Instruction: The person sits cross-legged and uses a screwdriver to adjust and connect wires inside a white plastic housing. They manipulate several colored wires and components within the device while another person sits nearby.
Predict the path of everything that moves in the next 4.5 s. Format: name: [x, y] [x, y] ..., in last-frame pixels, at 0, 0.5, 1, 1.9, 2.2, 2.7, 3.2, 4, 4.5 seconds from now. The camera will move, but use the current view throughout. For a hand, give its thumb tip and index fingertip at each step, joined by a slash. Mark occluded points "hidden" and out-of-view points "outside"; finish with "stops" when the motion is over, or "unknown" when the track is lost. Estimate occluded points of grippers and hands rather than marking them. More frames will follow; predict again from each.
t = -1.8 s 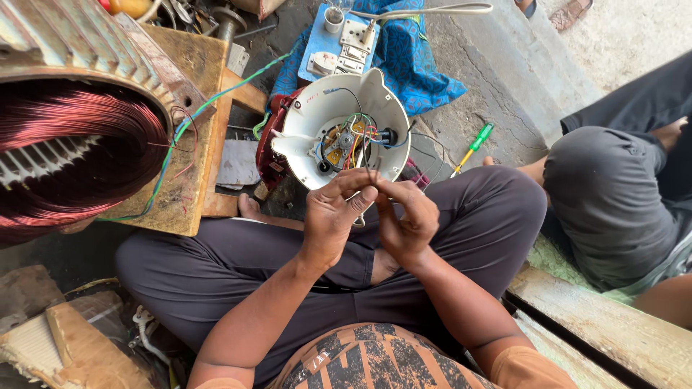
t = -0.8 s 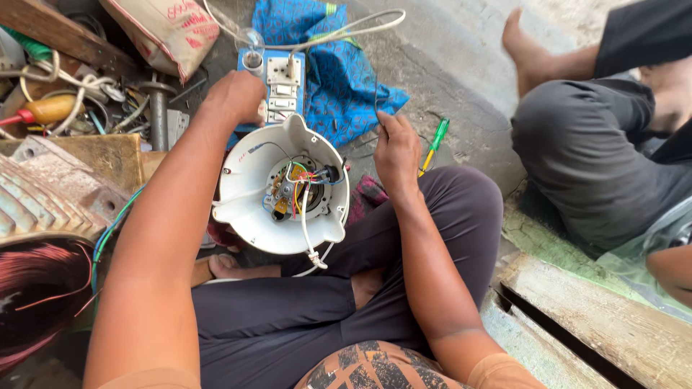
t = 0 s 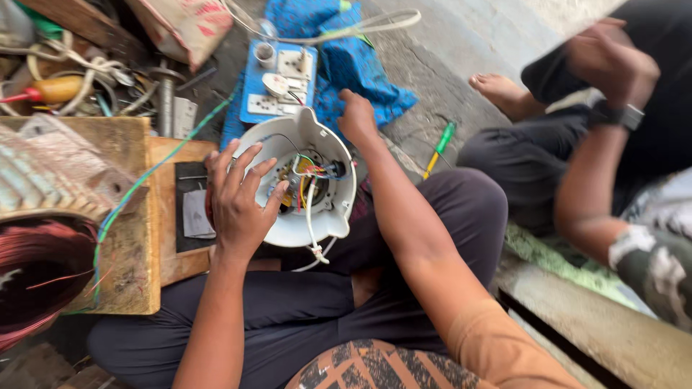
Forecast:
white plastic motor housing with red base: [292, 180] [286, 198] [296, 213] [316, 208] [320, 209] [318, 205] [317, 205] [316, 206] [322, 205]
thin black wire lead: [348, 95] [387, 118] stops
left hand: [286, 181]/[275, 159] [288, 218]/[269, 198] [310, 234]/[239, 207] [318, 230]/[303, 232] [325, 220]/[296, 205] [299, 207]/[291, 178] [296, 200]/[296, 182] [299, 200]/[295, 187] [303, 202]/[299, 189]
right hand: [343, 116]/[342, 94] [334, 102]/[331, 100] [307, 188]/[306, 185] [306, 195]/[309, 183] [305, 191]/[313, 183] [293, 189]/[294, 183] [293, 193]/[287, 184] [291, 189]/[287, 185] [300, 190]/[294, 185]

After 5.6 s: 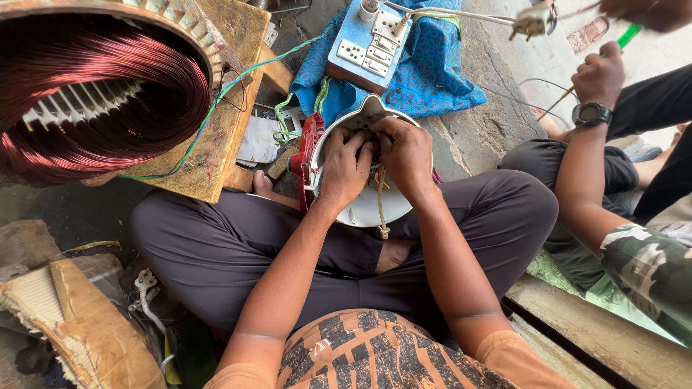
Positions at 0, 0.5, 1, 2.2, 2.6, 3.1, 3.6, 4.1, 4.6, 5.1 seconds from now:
left hand: [370, 146]/[369, 136] [371, 142]/[368, 134] [368, 145]/[361, 137] [368, 140]/[361, 133] [364, 135]/[359, 132] [369, 138]/[363, 130] [370, 136]/[363, 131] [366, 138]/[363, 128] [369, 142]/[364, 125] [362, 145]/[358, 116]
right hand: [380, 131]/[376, 126] [377, 133]/[374, 126] [387, 153]/[385, 151] [384, 148]/[389, 148] [383, 145]/[380, 145] [376, 150]/[376, 133] [373, 143]/[376, 137] [370, 142]/[376, 137] [374, 137]/[377, 130] [382, 145]/[368, 122]

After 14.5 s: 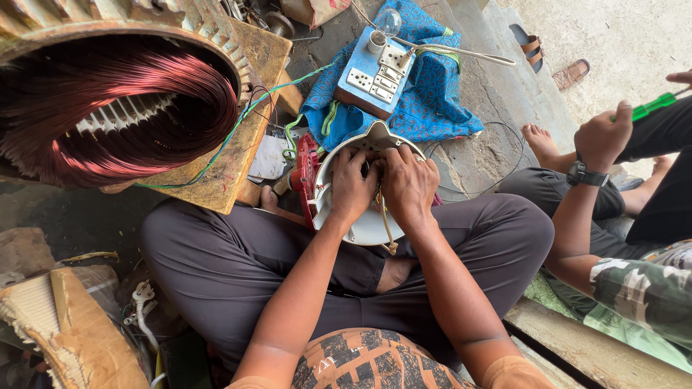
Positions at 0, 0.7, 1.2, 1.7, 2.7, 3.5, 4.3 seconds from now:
right hand: [386, 162]/[386, 160] [387, 165]/[388, 163] [389, 166]/[389, 163] [384, 163]/[386, 163] [385, 168]/[384, 164] [389, 171]/[390, 162] [385, 179]/[388, 171]

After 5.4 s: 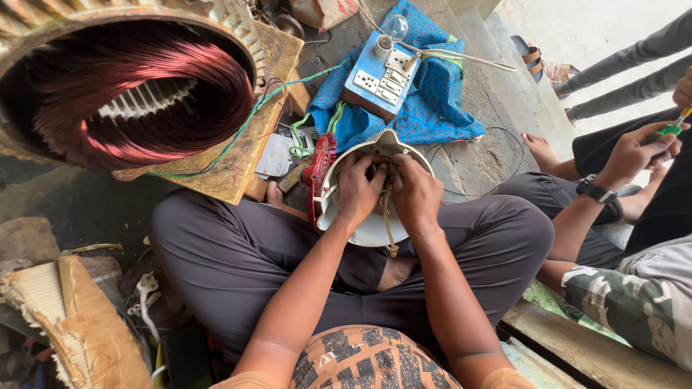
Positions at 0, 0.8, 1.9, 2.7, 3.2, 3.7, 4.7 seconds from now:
left hand: [384, 167]/[381, 160] [383, 170]/[381, 162] [382, 171]/[383, 164] [384, 175]/[386, 156] [385, 181]/[393, 160] [385, 183]/[391, 169] [378, 160]/[382, 140]
right hand: [395, 169]/[396, 157] [392, 169]/[394, 160] [396, 175]/[398, 165] [396, 178]/[398, 170] [395, 181]/[405, 171] [399, 187]/[398, 172] [388, 158]/[391, 153]

